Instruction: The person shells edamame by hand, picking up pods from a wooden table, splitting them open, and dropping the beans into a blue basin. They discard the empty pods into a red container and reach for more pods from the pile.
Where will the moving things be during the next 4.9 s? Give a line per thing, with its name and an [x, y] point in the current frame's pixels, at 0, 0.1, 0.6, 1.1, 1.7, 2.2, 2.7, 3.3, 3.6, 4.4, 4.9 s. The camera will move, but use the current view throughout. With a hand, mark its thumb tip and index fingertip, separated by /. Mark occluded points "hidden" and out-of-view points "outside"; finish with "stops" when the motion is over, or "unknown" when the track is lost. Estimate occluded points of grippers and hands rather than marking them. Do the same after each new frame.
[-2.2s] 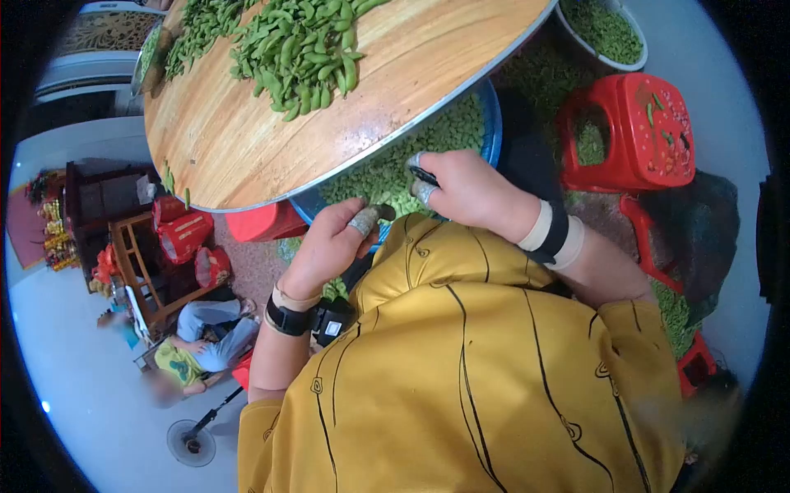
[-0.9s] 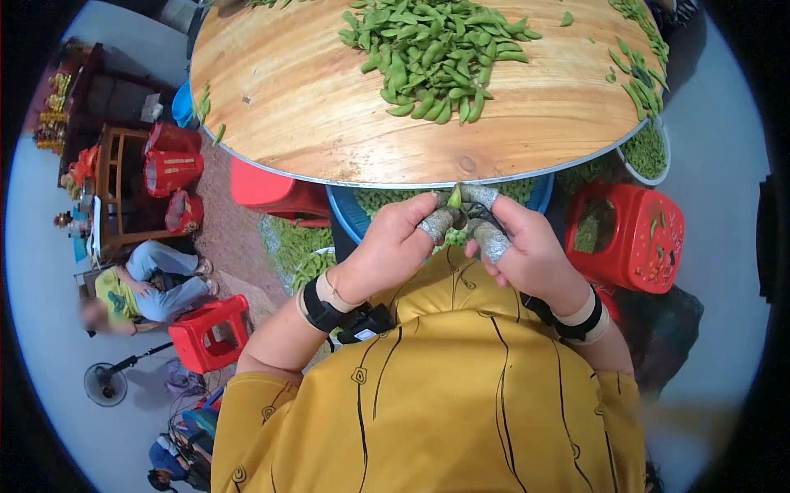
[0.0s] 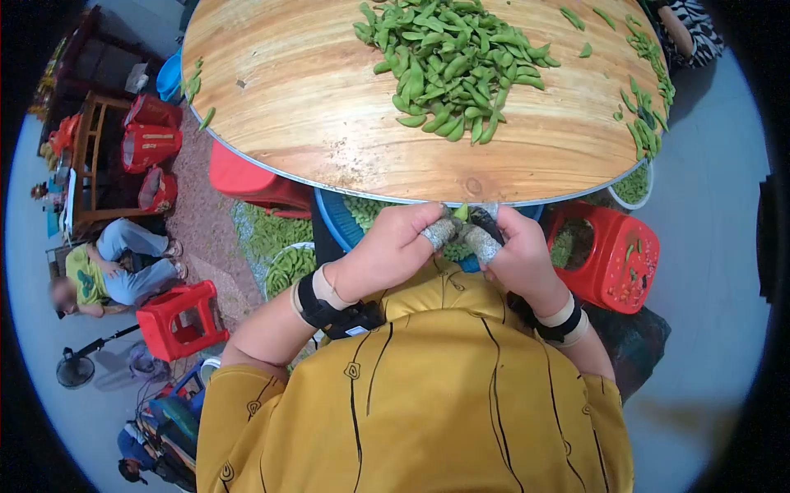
green edamame pod: [489, 129] [489, 129] [485, 126] [494, 186] [482, 190] [479, 195] [477, 208] [442, 243] hidden hidden hidden
green edamame pod: hidden hidden hidden hidden [485, 126] [485, 126] [485, 126] [485, 126] [480, 127] [481, 181] [486, 183]
left hand: [446, 229]/[453, 236] [443, 233]/[453, 239] [346, 257]/[339, 239] [453, 191]/[480, 154] [459, 213]/[475, 203] [460, 216]/[476, 206] [456, 219]/[467, 221] [428, 250]/[417, 261] [331, 256]/[331, 230] [455, 186]/[464, 199] [465, 201]/[477, 188]
right hand: [468, 242]/[464, 221] [469, 241]/[468, 222] [491, 139]/[505, 124] [508, 190]/[504, 181] [500, 227]/[480, 180] [502, 222]/[483, 185] [493, 231]/[470, 197] [474, 243]/[472, 224] [493, 133]/[497, 115] [498, 194]/[493, 158] [513, 219]/[493, 179]

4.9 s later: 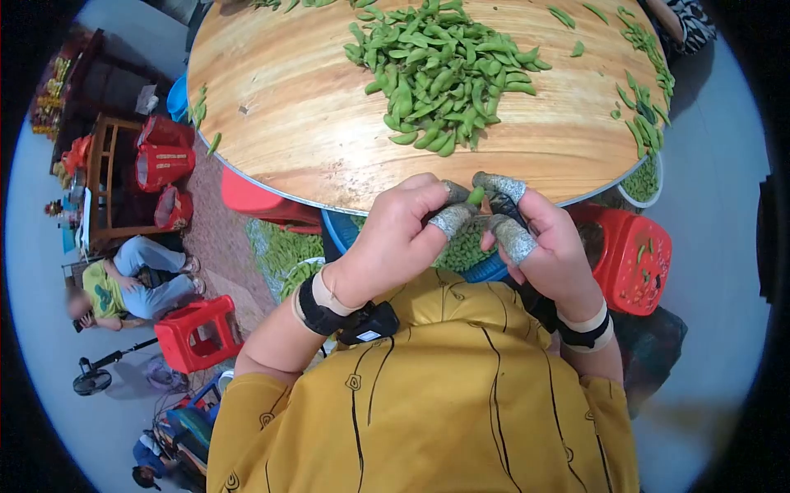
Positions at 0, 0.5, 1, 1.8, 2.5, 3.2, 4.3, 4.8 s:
green edamame pod: [475, 196] [458, 217] [462, 244] [421, 206] [452, 220] [448, 227] hidden hidden
left hand: [453, 215]/[466, 202] [435, 212]/[456, 221] [449, 240]/[461, 249] [423, 229]/[439, 219] [434, 233]/[439, 226] [429, 231]/[440, 239] [353, 265]/[349, 258] [408, 230]/[423, 220]
right hand: [501, 231]/[479, 192] [475, 247]/[457, 214] [464, 259]/[466, 242] [461, 265]/[458, 238] [478, 256]/[452, 218] [453, 254]/[445, 220] [450, 233]/[457, 214] [483, 174]/[496, 172]

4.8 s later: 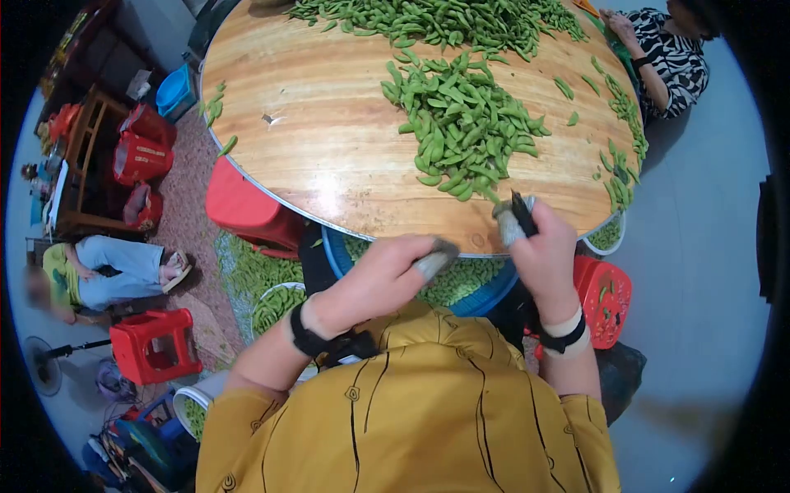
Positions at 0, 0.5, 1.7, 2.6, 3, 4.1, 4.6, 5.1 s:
green edamame pod: [492, 197] [469, 234] [472, 258] [435, 282] [449, 247] [465, 244] [462, 264] [434, 287]
left hand: [444, 260]/[452, 254] [459, 252]/[472, 251] [470, 269]/[465, 269] [418, 284]/[411, 297] [420, 265]/[428, 273] [452, 262]/[458, 254] [450, 256]/[465, 262] [433, 294]/[420, 300]
right hand: [506, 220]/[514, 219] [487, 289]/[488, 272] [493, 274]/[474, 253] [452, 302]/[445, 283] [455, 278]/[459, 260] [488, 275]/[472, 243] [481, 276]/[476, 249] [463, 306]/[463, 291]

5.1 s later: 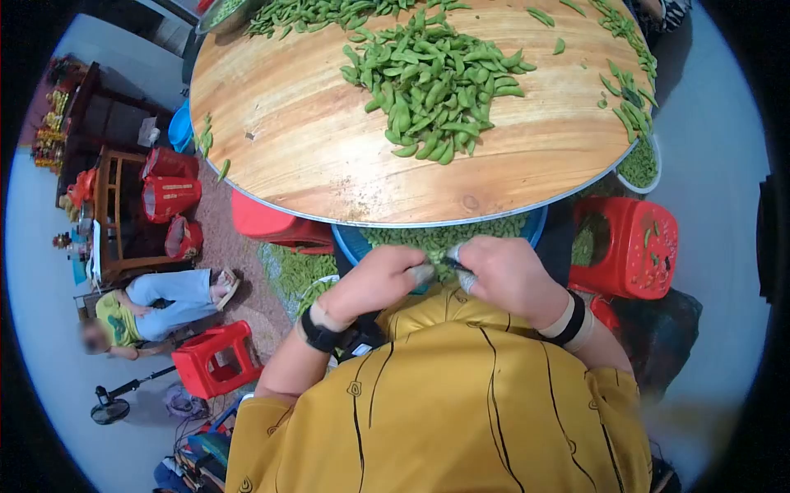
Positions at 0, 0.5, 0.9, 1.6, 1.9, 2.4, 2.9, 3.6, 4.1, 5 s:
green edamame pod: hidden [469, 140] [466, 170] [460, 186] [461, 210] [458, 221] [456, 232] [451, 264] [451, 264] [435, 223]
left hand: [430, 269]/[420, 277] [386, 260]/[378, 248] [447, 193]/[455, 178] [450, 215]/[462, 214] [454, 226]/[449, 223] [440, 243]/[435, 236] [449, 242]/[458, 257] [444, 272]/[448, 285] [439, 280]/[449, 287] [430, 249]/[452, 233]
right hand: [466, 277]/[463, 261] [480, 136]/[484, 123] [487, 192]/[478, 169] [489, 224]/[460, 191] [479, 229]/[455, 199] [481, 249]/[454, 230] [486, 255]/[466, 244] [474, 273]/[479, 254] [468, 273]/[479, 256] [476, 275]/[478, 254]

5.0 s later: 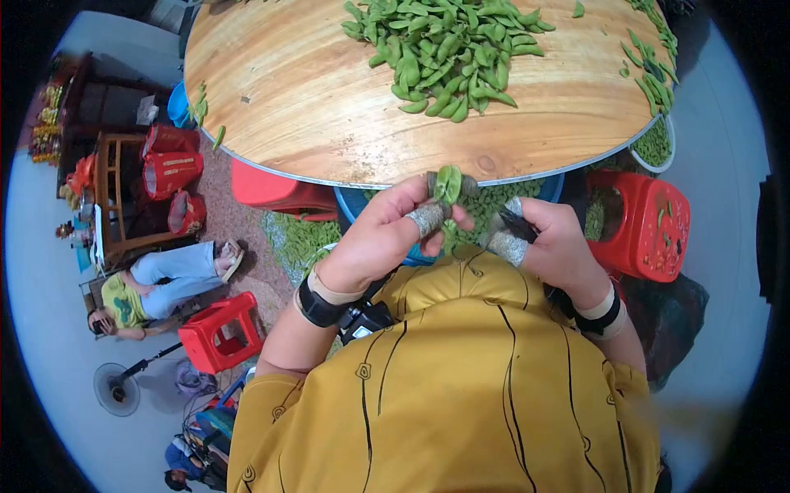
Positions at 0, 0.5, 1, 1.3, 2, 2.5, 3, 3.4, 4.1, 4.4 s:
green edamame pod: [448, 185] [487, 197] [485, 220] [477, 193] [476, 191] [472, 201] [471, 215] [469, 223] [468, 232] [477, 228]
left hand: [442, 214]/[467, 196] [425, 215]/[460, 197] [465, 242]/[486, 230] [462, 217]/[483, 205] [443, 203]/[457, 186] [449, 227]/[453, 208] [453, 213]/[471, 224] [453, 242]/[475, 243] [440, 251]/[473, 254] [458, 238]/[468, 246]
right hand: [493, 244]/[495, 221] [491, 219]/[488, 201] [490, 230]/[489, 198] [501, 213]/[494, 180] [500, 210]/[473, 184] [496, 225]/[468, 202] [493, 237]/[474, 205] [491, 236]/[499, 219] [480, 243]/[485, 221] [487, 238]/[499, 218]

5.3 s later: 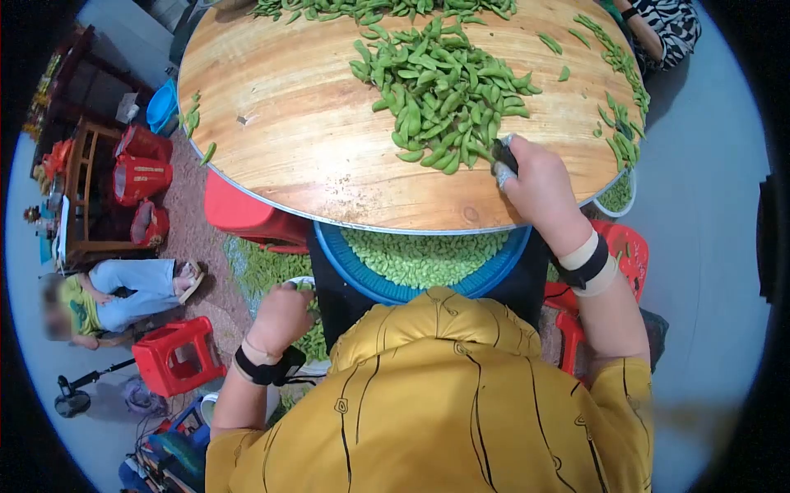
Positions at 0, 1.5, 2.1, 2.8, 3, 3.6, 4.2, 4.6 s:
green edamame pod: [486, 153] [471, 241] [466, 241] [458, 264] [456, 263] [389, 276] [335, 284] hidden
left hand: [306, 310]/[308, 298] [460, 273]/[464, 263] [450, 252]/[464, 259] [440, 284]/[461, 281] [438, 275]/[447, 277] [475, 318]/[475, 315] [341, 301]/[330, 287] [386, 284]/[380, 270]
right hand: [502, 166]/[508, 153] [493, 262]/[466, 236] [488, 270]/[468, 243] [474, 272]/[483, 250] [482, 273]/[489, 255] [468, 298]/[472, 292] [467, 258]/[470, 240] [435, 170]/[439, 162]

